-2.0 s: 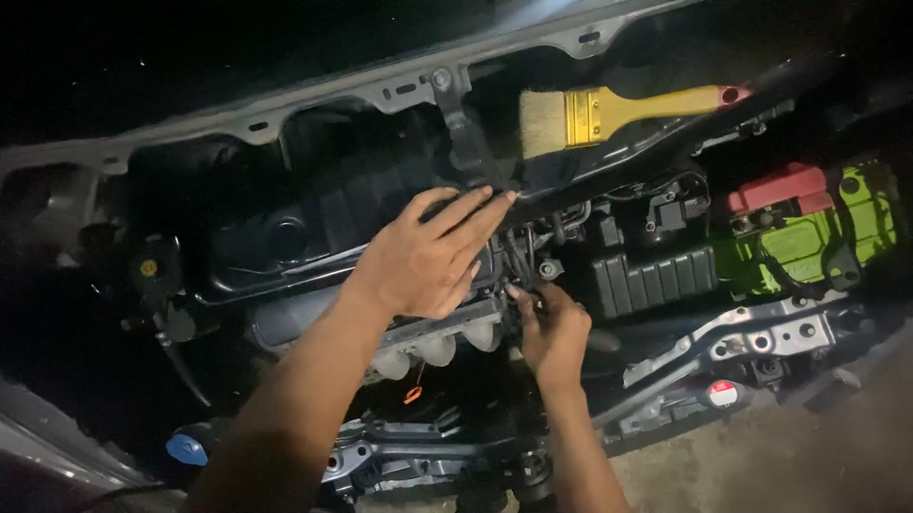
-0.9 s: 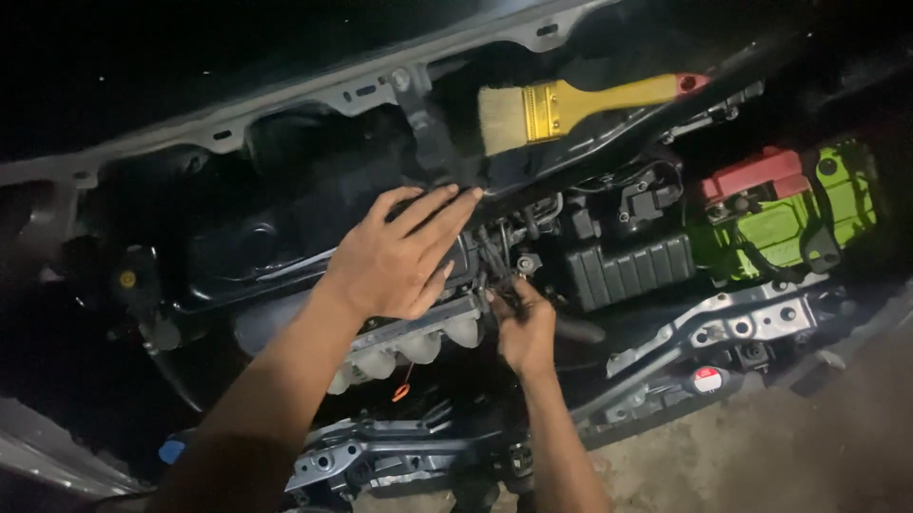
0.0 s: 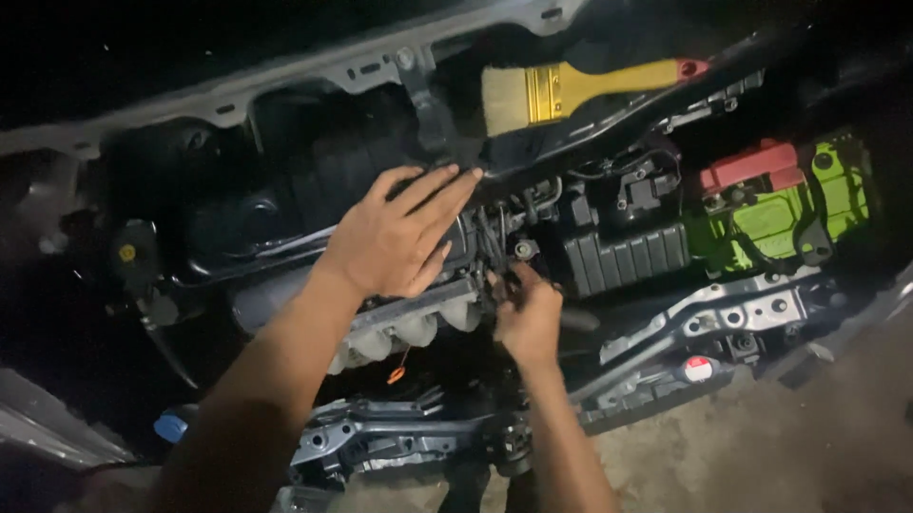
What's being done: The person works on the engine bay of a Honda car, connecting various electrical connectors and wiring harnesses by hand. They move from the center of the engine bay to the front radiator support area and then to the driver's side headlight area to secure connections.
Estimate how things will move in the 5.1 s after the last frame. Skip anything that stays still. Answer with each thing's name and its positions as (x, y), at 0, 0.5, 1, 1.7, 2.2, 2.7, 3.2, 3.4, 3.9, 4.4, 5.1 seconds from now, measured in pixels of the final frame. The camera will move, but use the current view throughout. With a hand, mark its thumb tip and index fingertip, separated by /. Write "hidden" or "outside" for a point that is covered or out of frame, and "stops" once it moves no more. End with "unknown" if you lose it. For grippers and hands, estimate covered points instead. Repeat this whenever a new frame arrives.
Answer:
right hand: (495, 289)/(498, 269) (496, 293)/(505, 283) (497, 248)/(496, 244) (517, 226)/(508, 244) (509, 215)/(506, 219) (520, 220)/(539, 201) (547, 205)/(547, 203) (567, 191)/(574, 186) (559, 202)/(576, 190) (548, 268)/(543, 289) (584, 183)/(581, 177)

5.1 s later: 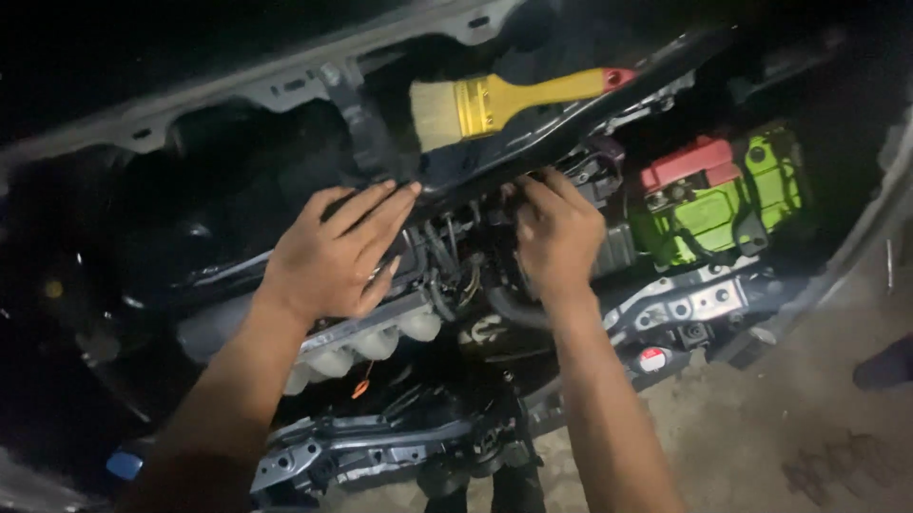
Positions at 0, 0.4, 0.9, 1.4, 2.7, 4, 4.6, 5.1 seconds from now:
left hand: (396, 257)/(416, 203) (398, 258)/(414, 200) (403, 256)/(415, 200) (559, 231)/(575, 202) (519, 301)/(504, 275) (417, 307)/(402, 302) (416, 312)/(408, 306) (411, 315)/(412, 304)
right hand: (520, 193)/(518, 187) (570, 185)/(566, 172) (619, 189)/(608, 155) (639, 172)/(632, 164) (608, 229)/(613, 224) (462, 300)/(462, 305) (472, 292)/(469, 304) (460, 296)/(464, 309)

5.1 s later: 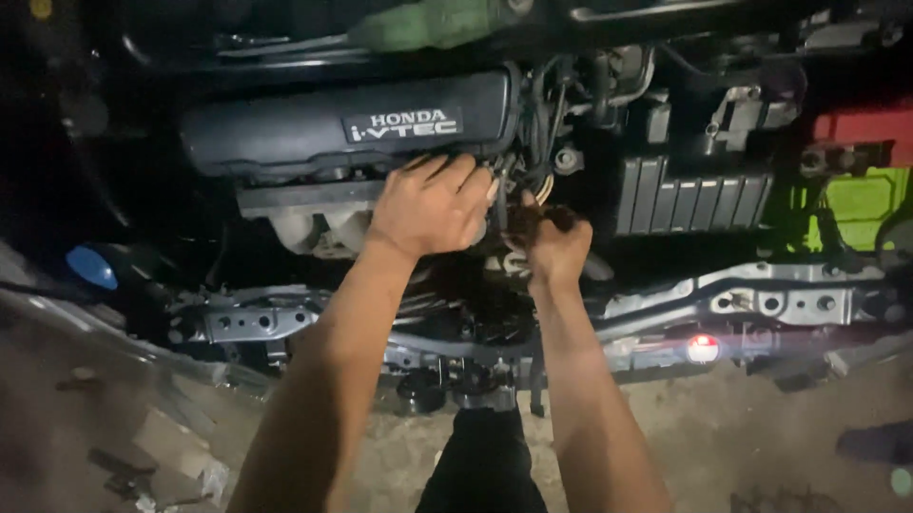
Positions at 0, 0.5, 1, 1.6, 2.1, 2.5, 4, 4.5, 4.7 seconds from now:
left hand: (481, 189)/(483, 179) (485, 183)/(480, 180) (462, 249)/(477, 277) (517, 275)/(501, 232) (514, 245)/(510, 247) (514, 260)/(523, 260) (710, 231)/(748, 191) (821, 149)/(845, 118) (811, 152)/(832, 112)
right hand: (530, 200)/(526, 218) (527, 197)/(526, 217) (542, 221)/(561, 217) (537, 228)/(537, 242) (533, 219)/(532, 240) (536, 207)/(544, 209) (770, 225)/(773, 199) (762, 238)/(762, 240) (859, 204)/(859, 193)

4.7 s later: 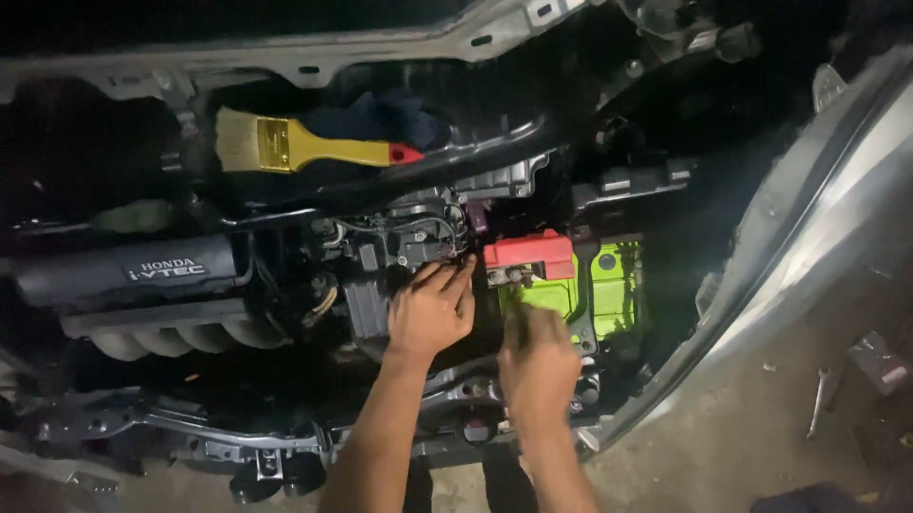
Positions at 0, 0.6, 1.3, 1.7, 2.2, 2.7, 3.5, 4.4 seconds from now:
left hand: (464, 286)/(473, 257) (453, 288)/(470, 268) (451, 291)/(465, 272) (454, 293)/(467, 273) (450, 291)/(461, 278) (454, 291)/(462, 273) (451, 292)/(455, 298) (470, 283)/(483, 262)
right hand: (515, 321)/(519, 311) (512, 328)/(529, 296) (510, 329)/(532, 294) (517, 321)/(528, 287) (518, 325)/(539, 293) (512, 335)/(513, 309) (500, 246)/(506, 246) (658, 142)/(669, 147)

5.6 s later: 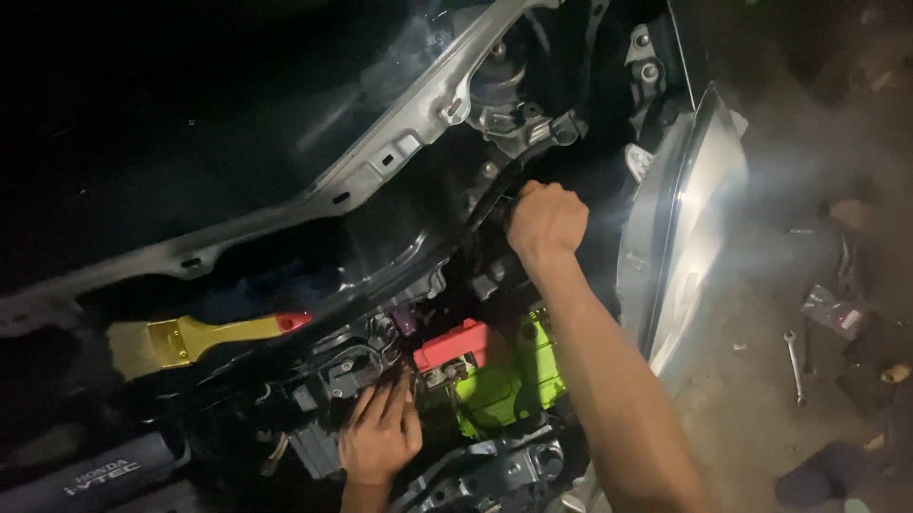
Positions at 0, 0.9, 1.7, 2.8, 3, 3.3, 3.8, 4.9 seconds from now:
left hand: (404, 396)/(403, 373) (399, 401)/(399, 375) (388, 405)/(398, 381) (439, 499)/(420, 452) outside/(425, 483) outside/(421, 479) outside/(421, 476) outside
right hand: (532, 215)/(530, 208) (557, 356)/(562, 326) (568, 387)/(563, 372) (567, 452)/(559, 414) (568, 453)/(561, 427) (556, 469)/(552, 439) (553, 495)/(549, 467) outside

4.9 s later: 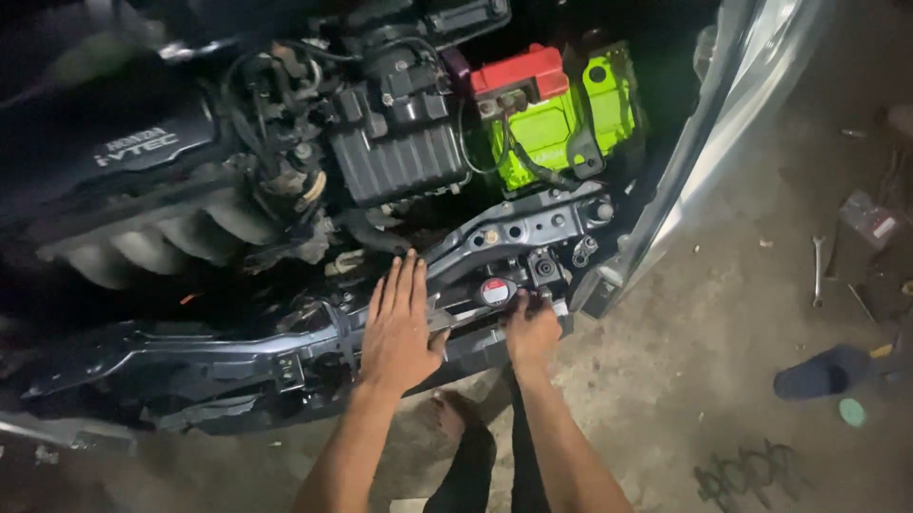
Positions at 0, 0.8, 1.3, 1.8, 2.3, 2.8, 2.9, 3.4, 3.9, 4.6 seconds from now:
left hand: (444, 333)/(423, 260) (440, 337)/(422, 261) (445, 336)/(420, 261) (445, 335)/(416, 265) (448, 333)/(419, 263) (440, 325)/(414, 264) (425, 328)/(412, 278) (286, 412)/(271, 395) (269, 380)/(261, 379) (263, 380)/(259, 379)
right hand: (524, 293)/(528, 309) (501, 313)/(503, 321) (506, 309)/(502, 320) (491, 304)/(484, 316) (483, 314)/(485, 317) (475, 348)/(484, 313) (459, 361)/(453, 326) (409, 377)/(407, 355) (313, 369)/(323, 369) (317, 372)/(320, 366)

